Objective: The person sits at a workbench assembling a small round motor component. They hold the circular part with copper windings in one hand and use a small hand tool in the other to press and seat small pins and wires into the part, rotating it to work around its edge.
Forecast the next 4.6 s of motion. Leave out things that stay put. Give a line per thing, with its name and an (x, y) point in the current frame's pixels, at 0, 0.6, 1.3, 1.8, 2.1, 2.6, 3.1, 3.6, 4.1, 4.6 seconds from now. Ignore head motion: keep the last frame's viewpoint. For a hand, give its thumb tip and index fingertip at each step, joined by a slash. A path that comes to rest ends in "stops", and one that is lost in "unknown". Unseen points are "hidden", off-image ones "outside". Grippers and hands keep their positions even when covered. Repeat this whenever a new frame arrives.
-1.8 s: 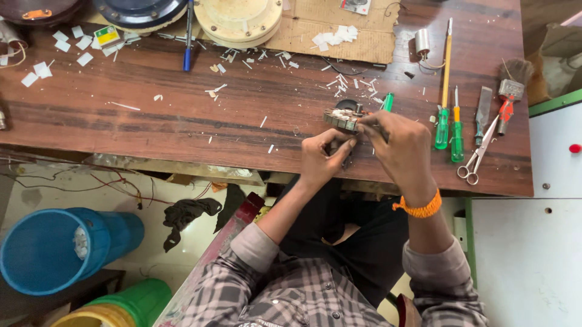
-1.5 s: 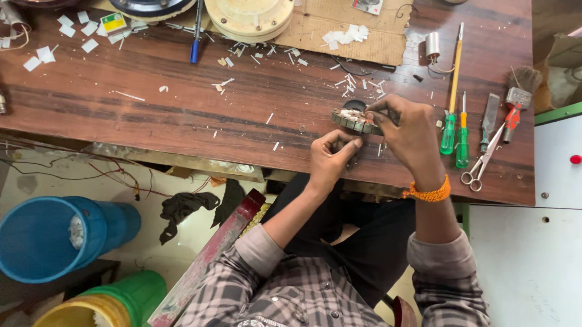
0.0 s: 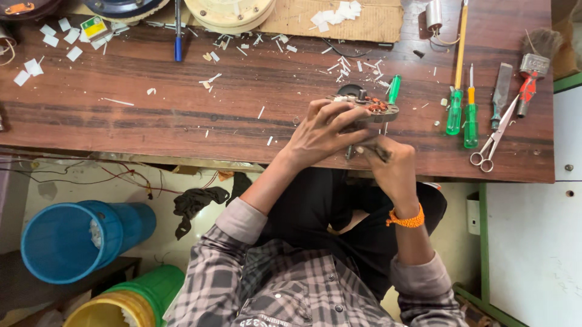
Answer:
small thin dark hand tool: (377, 152) (389, 117) (397, 80) (438, 81) (412, 138) (374, 145) (379, 168) (386, 109) (400, 76) (435, 99)
left hand: (349, 139)/(367, 131) (354, 132)/(354, 127) (362, 116)/(362, 116) (363, 123)/(371, 68) (358, 125)/(362, 61) (356, 125)/(377, 76) (338, 133)/(362, 125) (357, 131)/(354, 124) (365, 120)/(361, 123) (361, 119)/(374, 77)
right hand: (363, 147)/(366, 142) (370, 113)/(373, 108) (383, 79)/(386, 75) (416, 78)/(418, 75) (389, 138)/(390, 131) (366, 142)/(363, 136) (363, 163)/(366, 159) (366, 106)/(369, 100) (384, 78)/(388, 71) (411, 98)/(412, 94)

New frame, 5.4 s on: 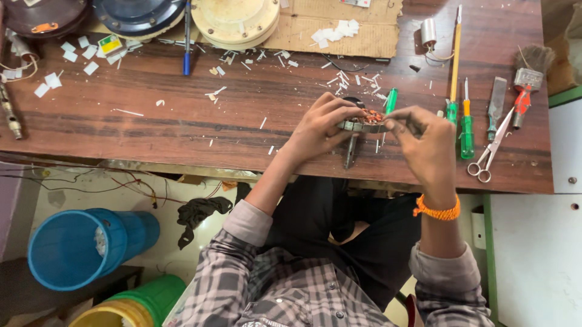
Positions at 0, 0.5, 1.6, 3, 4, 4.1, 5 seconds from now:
small thin dark hand tool: (409, 125) (384, 155) (390, 184) (398, 85) (373, 161) (367, 162) (376, 136)
left hand: (355, 135)/(363, 111) (357, 137)/(359, 114) (340, 147)/(350, 138) (351, 128)/(335, 118) (353, 143)/(376, 112) (351, 139)/(375, 106) (351, 142)/(348, 140)
right hand: (389, 122)/(388, 117) (369, 147)/(369, 141) (374, 174)/(373, 168) (383, 80)/(387, 78) (360, 155)/(359, 150) (358, 157)/(357, 152) (360, 130)/(363, 126)

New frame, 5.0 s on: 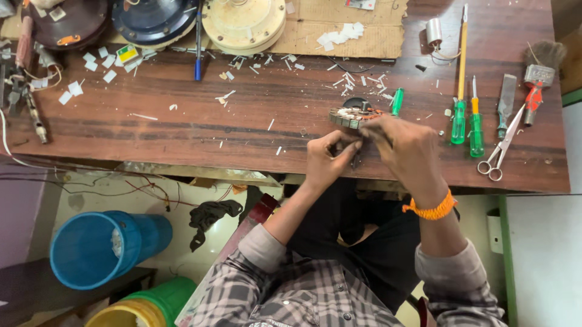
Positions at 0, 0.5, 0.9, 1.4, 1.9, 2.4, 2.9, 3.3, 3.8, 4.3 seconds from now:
small thin dark hand tool: (382, 135) (389, 99) (410, 90) (427, 115) (376, 162) (407, 170) (379, 108) (405, 87) (415, 137) (385, 160)
left hand: (358, 143)/(355, 140) (361, 130)/(361, 131) (367, 131)/(360, 133) (361, 132)/(361, 81) (351, 139)/(372, 126) (351, 151)/(359, 142) (355, 140)/(355, 139) (359, 135)/(358, 133) (359, 134)/(352, 83) (354, 130)/(353, 92)
right hand: (366, 130)/(369, 126) (375, 99)/(377, 95) (395, 93)/(399, 89) (404, 116)/(404, 111) (365, 158)/(365, 154) (391, 163)/(393, 157) (364, 107)/(368, 102) (388, 86)/(392, 80) (393, 133)/(394, 125) (371, 156)/(370, 148)

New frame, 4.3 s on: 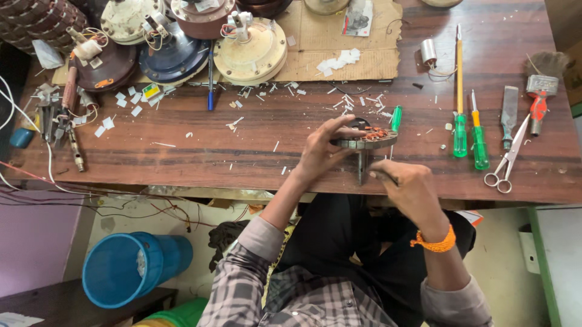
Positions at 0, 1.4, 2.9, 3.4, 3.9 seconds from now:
small thin dark hand tool: (388, 176) (390, 114) (391, 184) (379, 138) (387, 116)
left hand: (356, 148)/(351, 113) (366, 145)/(363, 148) (355, 160)/(373, 154) (358, 158)/(354, 151) (368, 155)/(367, 156)
right hand: (374, 172)/(373, 165) (375, 116)/(379, 113) (374, 179)/(378, 178) (364, 136)/(367, 131) (372, 122)/(371, 116)

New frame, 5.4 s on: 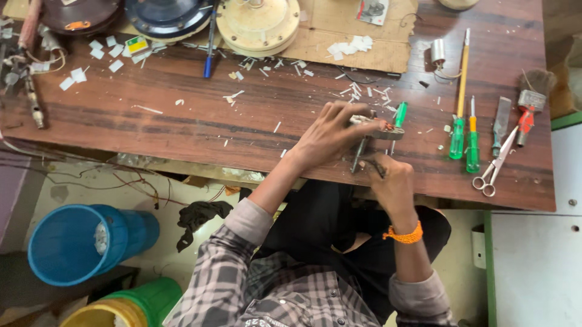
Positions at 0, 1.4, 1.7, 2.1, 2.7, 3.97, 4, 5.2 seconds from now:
small thin dark hand tool: (377, 168) (398, 108) (408, 108) (436, 122) (384, 161) (397, 112) (400, 109) (376, 166)
left hand: (356, 144)/(381, 123) (368, 135)/(362, 133) (360, 138)/(364, 123) (358, 137)/(378, 118) (357, 140)/(380, 117) (367, 140)/(364, 143) (367, 139)/(365, 142) (356, 145)/(376, 128)
right hand: (363, 162)/(366, 157) (383, 109)/(387, 104) (394, 107)/(399, 103) (412, 120)/(414, 117) (371, 153)/(374, 149) (382, 111)/(386, 105) (384, 109)/(388, 103) (367, 161)/(366, 156)

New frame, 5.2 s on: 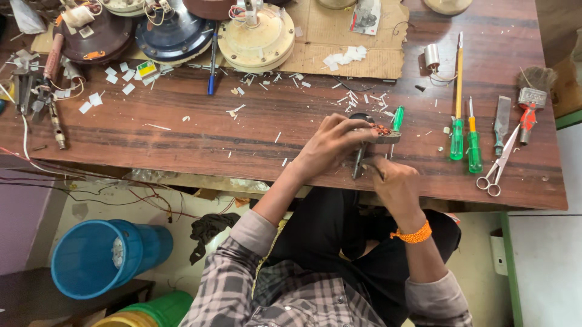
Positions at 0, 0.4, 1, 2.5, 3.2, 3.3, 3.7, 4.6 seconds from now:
small thin dark hand tool: (377, 171) (386, 181) (395, 199) (394, 106) (408, 154) (404, 156) (380, 171) (391, 186)
left hand: (357, 151)/(374, 134) (357, 157)/(372, 149) (355, 154)/(363, 147) (362, 146)/(348, 145) (356, 148)/(361, 102) (356, 150)/(367, 107) (358, 152)/(377, 127) (350, 158)/(364, 147)
right hand: (368, 166)/(367, 161) (372, 176)/(375, 173) (380, 189)/(384, 182) (379, 106)/(381, 104) (388, 151)/(385, 146) (385, 156)/(381, 151) (367, 167)/(367, 161) (377, 178)/(377, 170)

